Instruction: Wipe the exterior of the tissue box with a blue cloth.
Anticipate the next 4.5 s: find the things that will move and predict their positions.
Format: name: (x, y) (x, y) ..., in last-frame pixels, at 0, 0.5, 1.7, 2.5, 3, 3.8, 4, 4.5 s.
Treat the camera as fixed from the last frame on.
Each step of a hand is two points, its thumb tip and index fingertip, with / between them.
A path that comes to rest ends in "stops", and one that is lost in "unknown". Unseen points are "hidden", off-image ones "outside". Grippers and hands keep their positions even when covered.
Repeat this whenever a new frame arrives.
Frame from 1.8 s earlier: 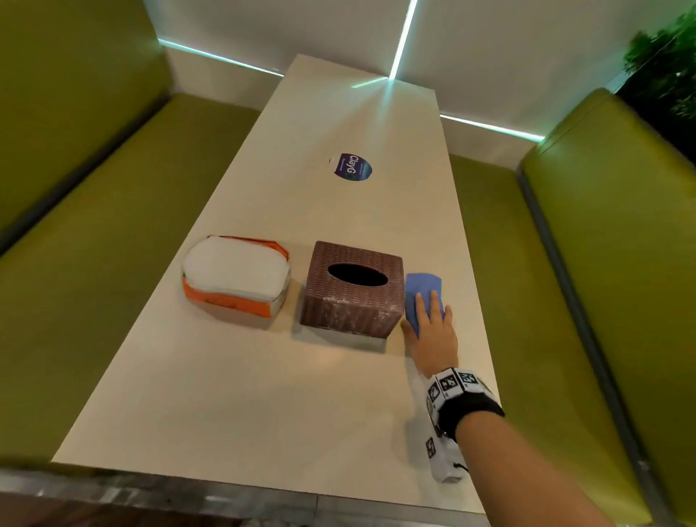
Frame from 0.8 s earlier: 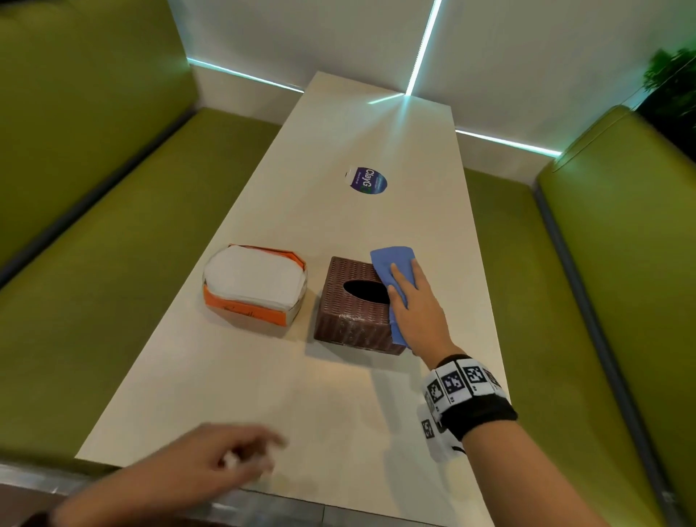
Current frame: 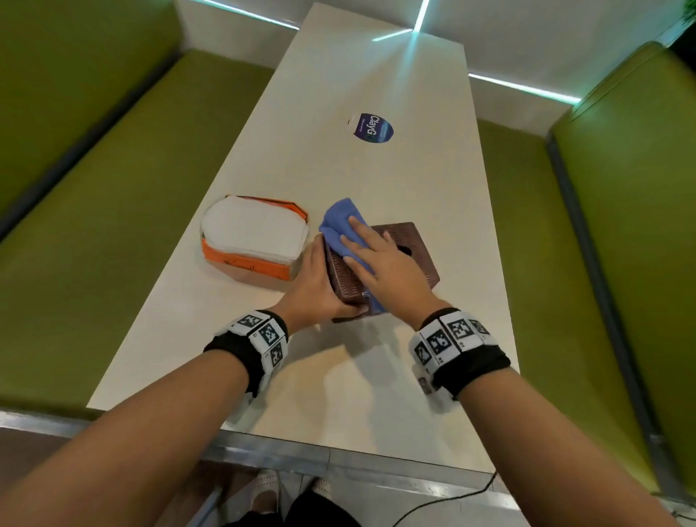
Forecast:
blue cloth: (350, 239) (351, 245) (422, 240) (372, 219) (367, 219) (428, 248) (425, 231) (421, 223)
right hand: (350, 259)/(341, 235) (349, 261)/(348, 235) (415, 257)/(419, 232) (363, 225)/(364, 205) (354, 243)/(365, 212) (433, 220)/(418, 229) (409, 238)/(418, 223) (398, 248)/(413, 217)

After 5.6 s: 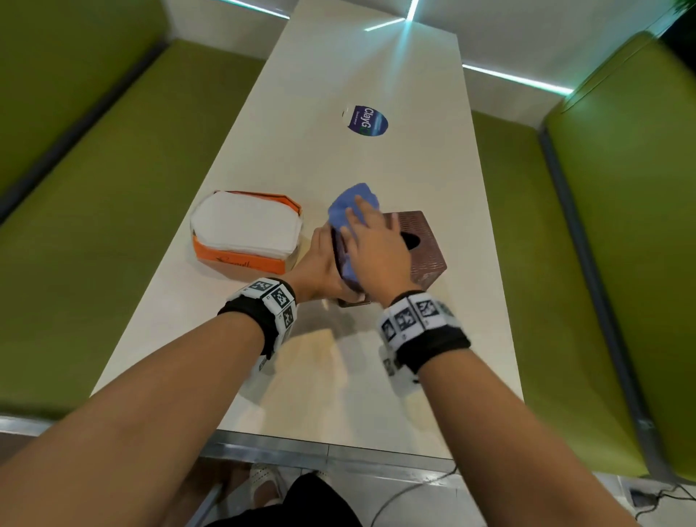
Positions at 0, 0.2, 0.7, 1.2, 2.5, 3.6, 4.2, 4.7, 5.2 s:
brown woven tissue box: (387, 255) (386, 260) (384, 257) (392, 250) (386, 253) (369, 256) (376, 257) (374, 257) (394, 243)
blue cloth: (351, 219) (425, 228) (438, 239) (452, 269) (343, 219) (407, 222) (429, 243) (422, 233) (434, 316)
left hand: (362, 291)/(332, 231) (366, 299)/(342, 226) (366, 298)/(335, 224) (371, 252)/(347, 217) (354, 272)/(341, 228) (360, 287)/(337, 231) (365, 293)/(338, 232) (364, 293)/(338, 234) (366, 276)/(357, 249)
right hand: (350, 233)/(350, 208) (421, 241)/(428, 219) (427, 249)/(432, 229) (452, 236)/(432, 252) (333, 240)/(338, 211) (401, 229)/(401, 209) (431, 224)/(429, 219) (425, 223)/(416, 216) (461, 275)/(418, 287)

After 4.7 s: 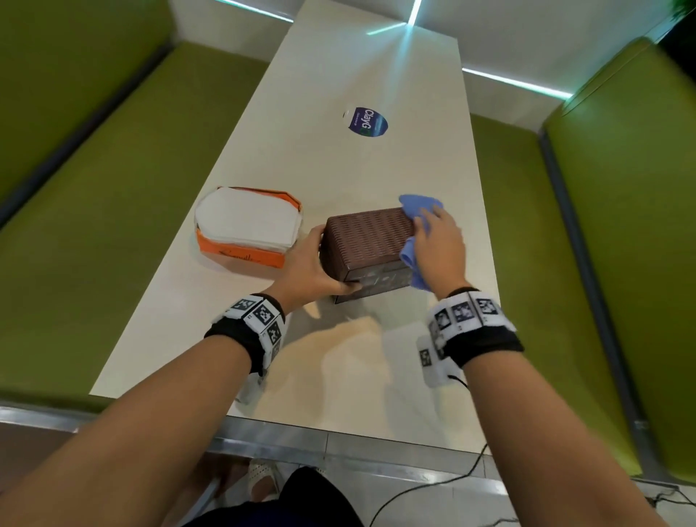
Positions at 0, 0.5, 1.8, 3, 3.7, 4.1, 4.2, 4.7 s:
brown woven tissue box: (371, 252) (389, 238) (365, 249) (375, 245) (366, 247) (369, 245) (373, 242) (386, 245)
blue cloth: (418, 230) (426, 308) (389, 216) (341, 202) (398, 207) (411, 210) (436, 248) (427, 332)
left hand: (360, 287)/(337, 230) (362, 269)/(355, 244) (371, 278)/(344, 210) (350, 272)/(334, 228) (368, 281)/(341, 217) (369, 281)/(340, 215) (367, 282)/(337, 217) (371, 269)/(364, 243)
right hand: (420, 220)/(412, 213) (452, 268)/(413, 281) (387, 206)/(384, 181) (328, 233)/(329, 208) (397, 208)/(401, 189) (411, 206)/(406, 207) (431, 212)/(426, 240) (409, 283)/(398, 283)

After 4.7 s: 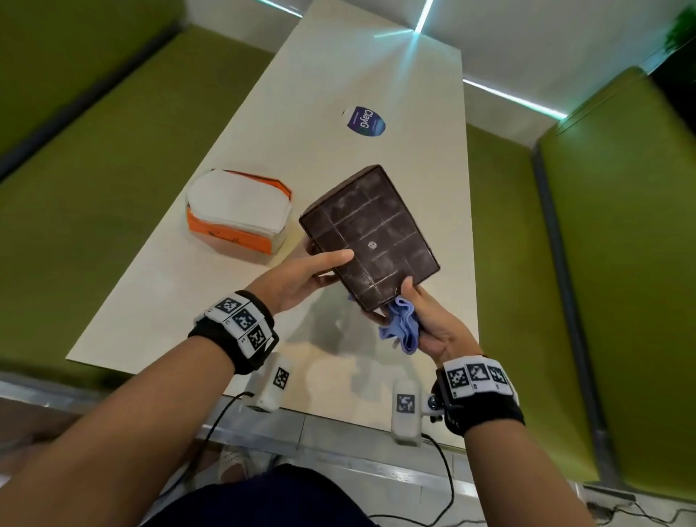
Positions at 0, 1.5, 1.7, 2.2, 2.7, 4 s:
brown woven tissue box: (370, 237) (366, 255) (356, 253) stops
blue cloth: (401, 324) (332, 214) (390, 219) (398, 221) (403, 224) (425, 232)
left hand: (352, 258)/(349, 234) (343, 284)/(329, 229) (344, 285)/(329, 223) (343, 286)/(328, 224) (344, 286)/(329, 224) (346, 280)/(330, 217)
right hand: (387, 274)/(379, 276) (316, 237)/(324, 217) (387, 227)/(387, 213) (394, 228)/(394, 216) (400, 231)/(395, 227) (421, 211)/(434, 186)

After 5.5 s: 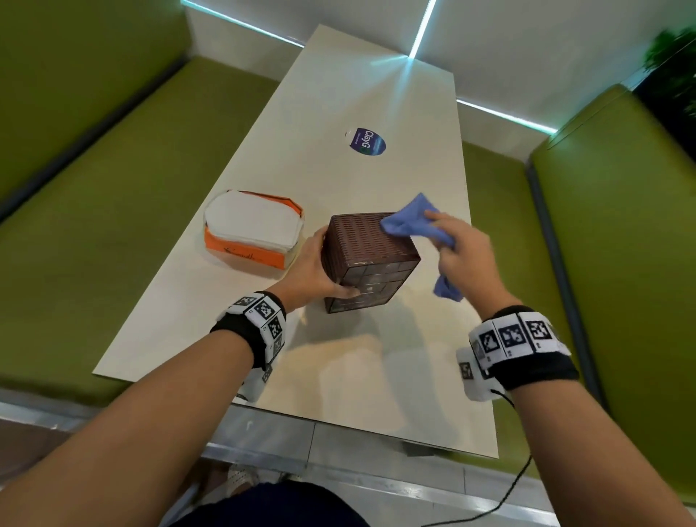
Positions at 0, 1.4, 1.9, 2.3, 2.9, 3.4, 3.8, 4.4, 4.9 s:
brown woven tissue box: (369, 260) (347, 247) (389, 257) (371, 273) (362, 272) (365, 271) (367, 264) (367, 270) (357, 268)
blue cloth: (424, 229) (425, 273) (418, 340) (450, 288) (401, 251) (426, 292) (415, 305) (411, 308) (395, 262)
left hand: (359, 294)/(333, 230) (343, 272)/(315, 231) (353, 275)/(346, 233) (348, 289)/(339, 235) (356, 292)/(335, 237) (336, 253)/(341, 257) (341, 237)/(342, 248) (349, 315)/(340, 238) (335, 307)/(318, 229)
right hand: (440, 241)/(425, 220) (438, 256)/(424, 260) (400, 305)/(390, 328) (437, 264)/(462, 248) (400, 249)/(395, 245) (429, 276)/(412, 291) (421, 265)/(396, 270) (414, 278)/(413, 265) (380, 283)/(378, 262)

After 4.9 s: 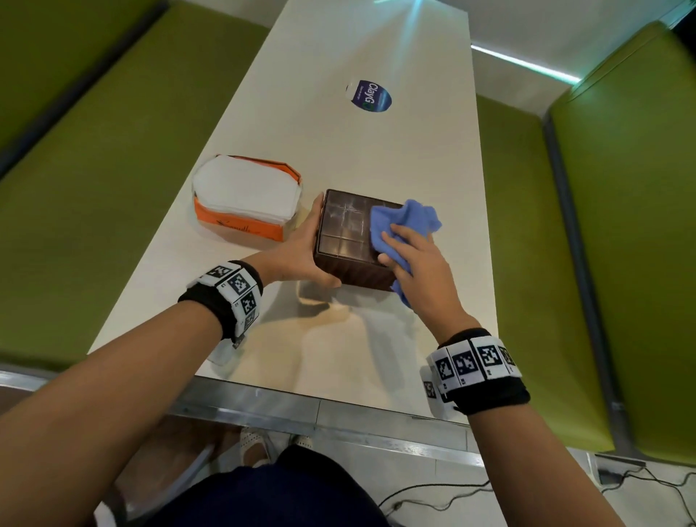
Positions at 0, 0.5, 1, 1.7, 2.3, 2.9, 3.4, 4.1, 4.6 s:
brown woven tissue box: (362, 240) (376, 247) (377, 241) (376, 242) (375, 239) (376, 238) (373, 240) (378, 236) (362, 237)
blue cloth: (403, 233) (392, 225) (357, 235) (372, 229) (390, 223) (383, 231) (422, 232) (365, 211) (400, 234)
left hand: (339, 282)/(318, 197) (356, 286)/(335, 212) (356, 278)/(334, 211) (351, 282)/(326, 209) (351, 279)/(321, 208) (353, 277)/(320, 208) (357, 280)/(322, 210) (353, 256)/(314, 215) (352, 279)/(313, 212)
right hand: (387, 255)/(385, 233) (365, 248)/(375, 225) (337, 266)/(342, 238) (345, 248)/(353, 229) (358, 240)/(373, 218) (352, 255)/(361, 227) (390, 254)/(389, 232) (333, 242)/(337, 212) (409, 200)/(413, 202)

